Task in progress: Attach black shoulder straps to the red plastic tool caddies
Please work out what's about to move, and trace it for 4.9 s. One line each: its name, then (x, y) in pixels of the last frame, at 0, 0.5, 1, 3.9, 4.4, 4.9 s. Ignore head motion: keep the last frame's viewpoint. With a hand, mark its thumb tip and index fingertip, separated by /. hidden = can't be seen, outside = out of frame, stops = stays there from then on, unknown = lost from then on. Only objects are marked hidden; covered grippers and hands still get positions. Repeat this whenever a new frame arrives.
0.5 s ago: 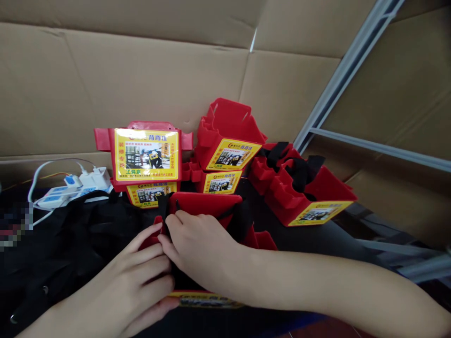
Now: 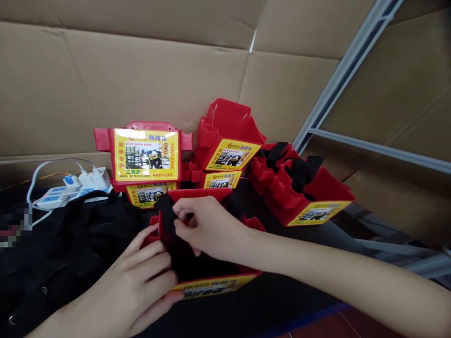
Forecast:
red plastic tool caddy with yellow label: (206, 246) (205, 248) (201, 248) (295, 135) stops
black shoulder strap: (176, 235) (181, 213) (296, 118) stops
left hand: (180, 286)/(176, 287) (177, 291)/(179, 287) (159, 297)/(171, 271) (163, 279)/(181, 251) (169, 268)/(182, 233) (172, 256)/(184, 230)
right hand: (179, 221)/(178, 230) (189, 245)/(180, 235) (218, 282)/(209, 267) (317, 131)/(321, 114) (187, 247)/(179, 224) (188, 244)/(179, 224)

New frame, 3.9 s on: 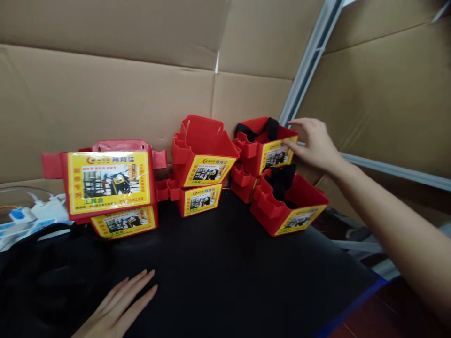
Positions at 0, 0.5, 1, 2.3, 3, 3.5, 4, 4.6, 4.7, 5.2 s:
red plastic tool caddy with yellow label: (108, 178) (108, 178) (108, 178) (115, 170) (158, 236) (157, 237) (157, 235) (159, 233) (159, 234) (158, 226)
left hand: (137, 330)/(157, 290) (143, 313)/(160, 264) (148, 296)/(162, 260) (80, 223)/(65, 199) (110, 285)/(86, 247) (112, 271)/(95, 243) (114, 270)/(100, 236) (114, 269)/(105, 238) (114, 269)/(105, 238) (118, 266)/(101, 230)
right hand: (283, 142)/(283, 127) (165, 281)/(157, 252) (167, 277)/(157, 252) (145, 213)/(156, 177) (186, 276)/(190, 235) (189, 270)/(199, 221) (194, 255)/(199, 221) (207, 228)/(207, 210) (207, 228)/(208, 209) (204, 230)/(204, 210)

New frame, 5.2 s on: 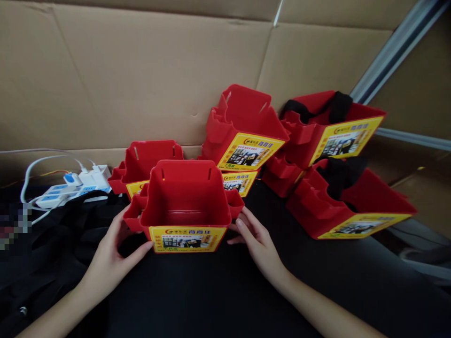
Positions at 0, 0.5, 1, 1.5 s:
black shoulder strap: hidden hidden (85, 237) (82, 219)
left hand: (149, 237)/(134, 202) (142, 237)/(132, 203) (102, 209)/(104, 202) (64, 185)/(60, 179)

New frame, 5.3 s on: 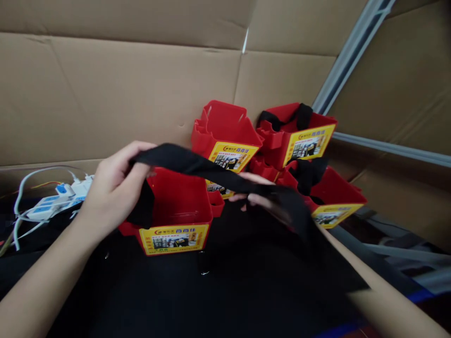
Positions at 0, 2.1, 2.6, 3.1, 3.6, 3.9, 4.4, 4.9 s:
red plastic tool caddy with yellow label: (173, 211) hidden (152, 239) stops
black shoulder strap: (222, 176) (229, 210) (219, 215) (217, 213) (216, 210) (219, 214) stops
right hand: (246, 201)/(233, 187) (211, 188)/(218, 197) (195, 196)/(197, 204) (195, 196)/(192, 201) (191, 186)/(204, 195) (190, 201)/(192, 207) (190, 202)/(186, 206) (190, 200)/(186, 207)

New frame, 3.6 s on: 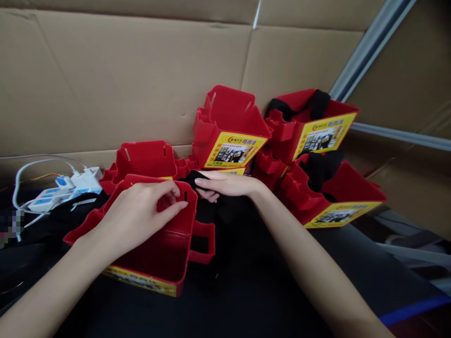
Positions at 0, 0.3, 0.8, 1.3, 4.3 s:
red plastic tool caddy with yellow label: (151, 235) (151, 234) (151, 234) (151, 234) (164, 239)
black shoulder strap: (218, 207) (222, 211) (221, 210) (221, 210) (142, 292)
left hand: (184, 201)/(178, 201) (184, 203)/(179, 201) (183, 204)/(179, 201) (184, 203)/(181, 200) (111, 239)/(98, 236)
right hand: (193, 180)/(206, 190) (192, 197)/(194, 202) (191, 197)/(187, 201) (192, 195)/(188, 202) (189, 206)/(185, 208)

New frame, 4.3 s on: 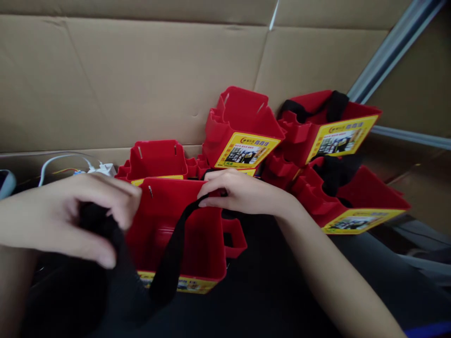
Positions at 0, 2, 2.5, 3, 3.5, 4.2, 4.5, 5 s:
red plastic tool caddy with yellow label: (178, 235) (178, 247) (179, 248) (179, 248) (179, 248) (181, 252) (178, 259) (176, 258)
black shoulder strap: (161, 282) hidden (169, 253) (166, 231) (164, 211) (162, 244) (153, 223) (152, 223)
right hand: (202, 204)/(197, 206) (202, 203)/(197, 205) (238, 203)/(229, 207) (226, 191)/(215, 194) (205, 163)/(184, 162) (191, 190)/(179, 184) (190, 194)/(176, 187) (184, 191)/(171, 189)

